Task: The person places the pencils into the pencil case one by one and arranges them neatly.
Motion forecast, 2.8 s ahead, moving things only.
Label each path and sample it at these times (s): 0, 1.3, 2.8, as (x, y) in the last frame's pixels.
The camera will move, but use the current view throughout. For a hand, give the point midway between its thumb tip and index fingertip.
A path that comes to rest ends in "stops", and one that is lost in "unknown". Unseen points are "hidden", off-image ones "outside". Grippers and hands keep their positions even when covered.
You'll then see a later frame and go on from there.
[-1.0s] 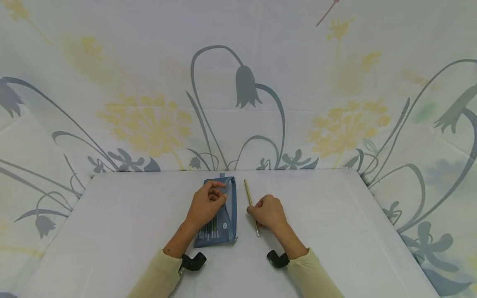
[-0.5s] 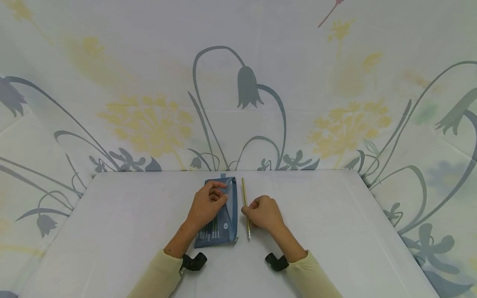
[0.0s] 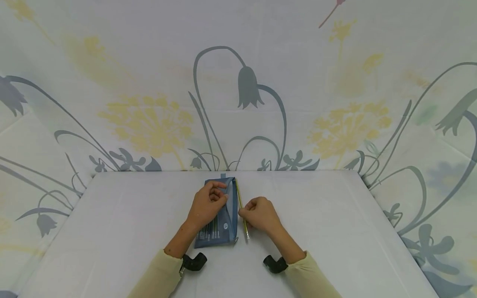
yellow-green pencil: (242, 210) (231, 207) hidden
right hand: (246, 213) (234, 209) (254, 205)

